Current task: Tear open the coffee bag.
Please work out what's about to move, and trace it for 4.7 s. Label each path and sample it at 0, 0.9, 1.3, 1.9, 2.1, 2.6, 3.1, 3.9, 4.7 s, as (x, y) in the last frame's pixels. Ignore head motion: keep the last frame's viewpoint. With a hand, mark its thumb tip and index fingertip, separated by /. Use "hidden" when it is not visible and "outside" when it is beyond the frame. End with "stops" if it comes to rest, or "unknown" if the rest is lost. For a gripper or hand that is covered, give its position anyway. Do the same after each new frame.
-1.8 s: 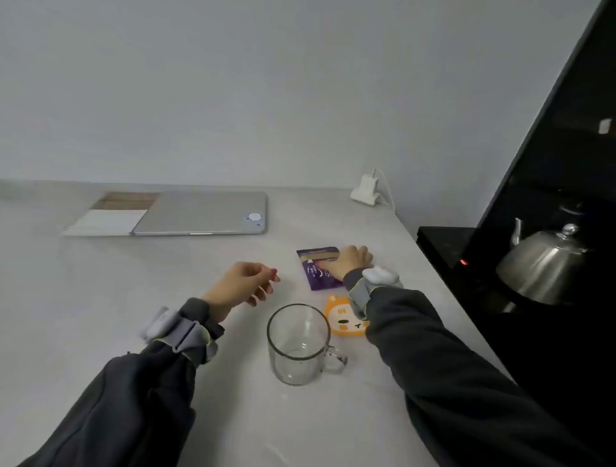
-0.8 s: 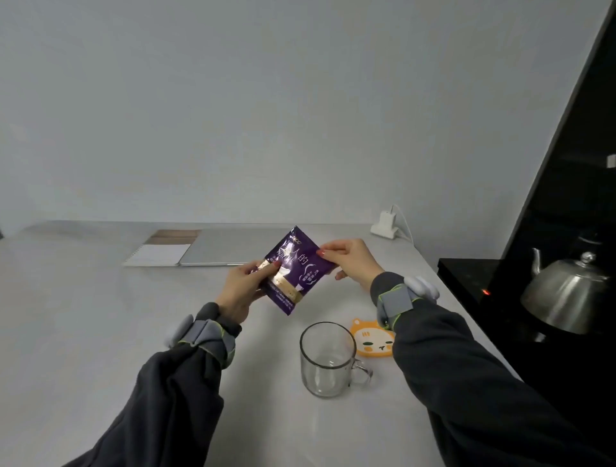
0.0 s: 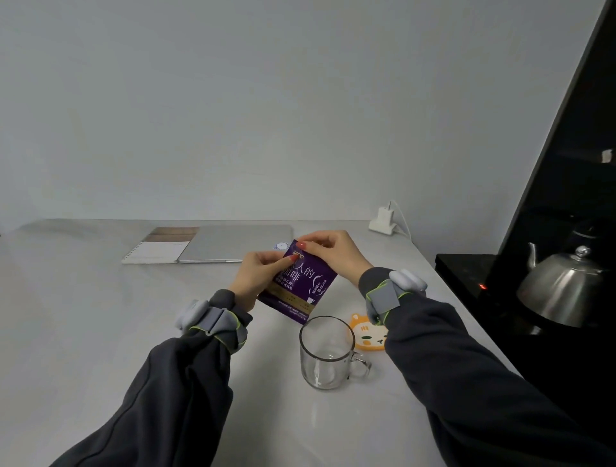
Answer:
purple coffee packet: (298, 282) (292, 279) (292, 281) (293, 275) (280, 277) (291, 279) (285, 257) (300, 279) (305, 277)
left hand: (296, 256)/(299, 262) (290, 240)/(293, 256) (296, 244)/(296, 257) (281, 241)/(285, 255) (264, 245)/(269, 258) (289, 244)/(285, 241) (260, 238)/(268, 245) (282, 253)/(274, 242) (302, 243)/(302, 245)
right hand: (299, 241)/(298, 241) (302, 250)/(302, 249) (295, 257)/(299, 257) (306, 250)/(305, 251) (318, 239)/(313, 243) (301, 247)/(300, 247) (307, 274)/(306, 269) (314, 259)/(301, 253) (307, 244)/(303, 223)

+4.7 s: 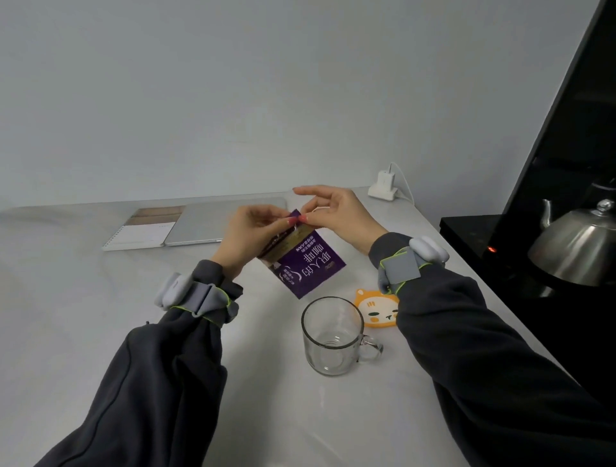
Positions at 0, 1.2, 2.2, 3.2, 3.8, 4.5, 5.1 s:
purple coffee packet: (302, 255) (315, 262) (330, 273) (332, 257) (311, 230) (317, 231) (303, 246)
left hand: (296, 217)/(296, 219) (286, 213)/(298, 224) (314, 221)/(318, 230) (301, 220)/(305, 229) (286, 210)/(288, 221) (290, 208)/(298, 210) (289, 206)/(297, 211)
right hand: (302, 218)/(295, 193) (300, 218)/(298, 216) (305, 206)/(316, 222) (297, 209)/(297, 201) (347, 200)/(346, 185) (334, 185)/(330, 184) (303, 193)/(300, 192)

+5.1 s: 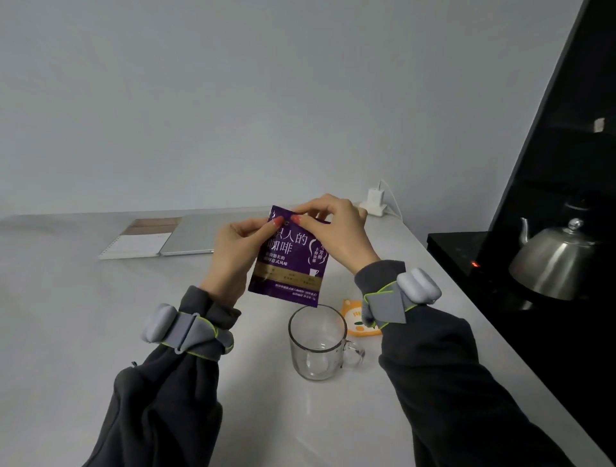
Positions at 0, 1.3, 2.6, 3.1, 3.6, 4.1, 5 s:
purple coffee packet: (292, 256) (279, 272) (287, 267) (307, 266) (326, 270) (311, 270) (302, 277)
left hand: (280, 219)/(287, 224) (281, 231)/(293, 243) (280, 221)/(283, 218) (252, 238)/(258, 239) (247, 271)/(249, 267) (303, 298)/(287, 265) (283, 286)/(282, 276)
right hand: (292, 207)/(290, 206) (287, 228)/(289, 232) (290, 222)/(285, 231) (332, 227)/(321, 233) (349, 236)/(338, 241) (328, 242)/(319, 242) (307, 265)/(307, 268)

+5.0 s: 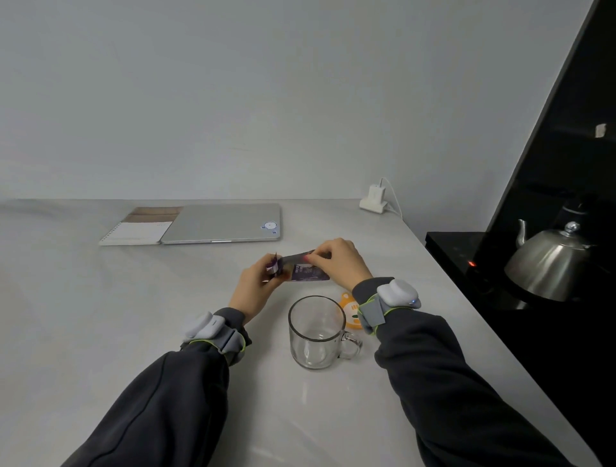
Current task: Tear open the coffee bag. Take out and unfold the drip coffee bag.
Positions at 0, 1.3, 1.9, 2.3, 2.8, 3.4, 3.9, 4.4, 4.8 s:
purple coffee packet: (302, 269) (300, 301) (305, 308) stops
white drip coffee bag: (298, 259) (333, 251) (305, 256) (304, 254) (304, 260) (289, 259) (286, 258) stops
left hand: (284, 277)/(282, 267) (272, 294)/(267, 280) (288, 250)/(294, 256) (283, 249)/(293, 252) (305, 243)/(305, 241) (289, 239)/(290, 241) (282, 238)/(284, 238) stops
right hand: (308, 257)/(307, 261) (332, 244)/(332, 234) (320, 240)/(315, 231) (324, 241)/(322, 232) (304, 235)/(301, 237) (308, 232)/(308, 234) (301, 248)/(309, 247) (297, 253)/(303, 235) (303, 251)/(311, 249)

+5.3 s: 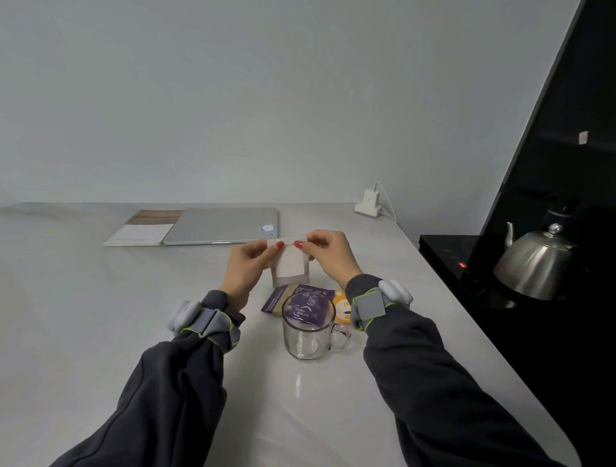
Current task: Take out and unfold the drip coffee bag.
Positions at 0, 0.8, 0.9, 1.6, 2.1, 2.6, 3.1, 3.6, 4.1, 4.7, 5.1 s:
white drip coffee bag: (289, 262) (295, 267) (296, 266) (295, 253) (292, 253) (294, 256) (290, 258) (277, 261) (274, 263) (280, 255) (291, 259)
left hand: (280, 244)/(285, 243) (292, 245)/(298, 254) (297, 241)/(301, 250) (290, 233)/(294, 238) (297, 240)/(299, 244) (303, 243)/(302, 250) (298, 245)/(296, 255) (285, 248)/(282, 258) (283, 251)/(279, 261) (284, 242)/(280, 256) (283, 239)/(294, 250)
right hand: (296, 244)/(299, 246) (297, 237)/(300, 248) (292, 232)/(299, 245) (303, 210)/(303, 230) (292, 221)/(295, 234) (298, 220)/(299, 234) (314, 219)/(312, 228) (301, 261)/(310, 266) (312, 253)/(307, 261) (280, 255)/(282, 262) (285, 246)/(292, 256)

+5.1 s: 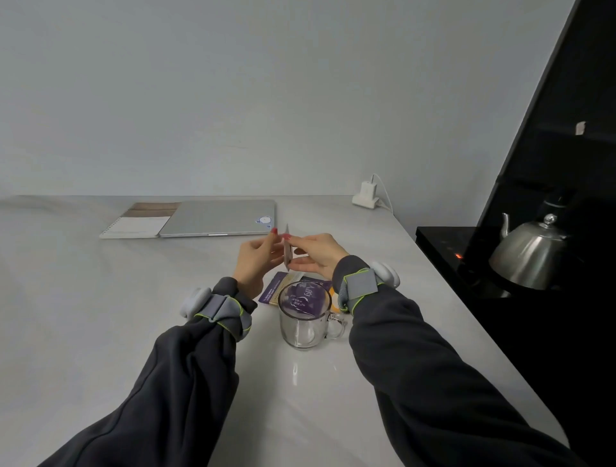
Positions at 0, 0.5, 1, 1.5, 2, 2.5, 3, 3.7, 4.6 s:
white drip coffee bag: (287, 249) (292, 253) (293, 254) (297, 258) (295, 255) (291, 258) (288, 258) (295, 253) (291, 258)
left hand: (279, 230)/(290, 240) (290, 250)/(298, 255) (287, 252)/(290, 256) (293, 238)/(296, 254) (281, 256)/(286, 260) (283, 260)/(287, 264) (270, 259)/(275, 264) (284, 257)/(290, 263) (278, 265)/(280, 263)
right hand: (280, 236)/(288, 246) (286, 247)/(288, 250) (292, 245)/(294, 244) (296, 247)/(294, 246) (299, 245)/(299, 245) (286, 244)/(287, 246) (312, 261)/(304, 245) (316, 261)/(304, 242) (316, 267)/(304, 252)

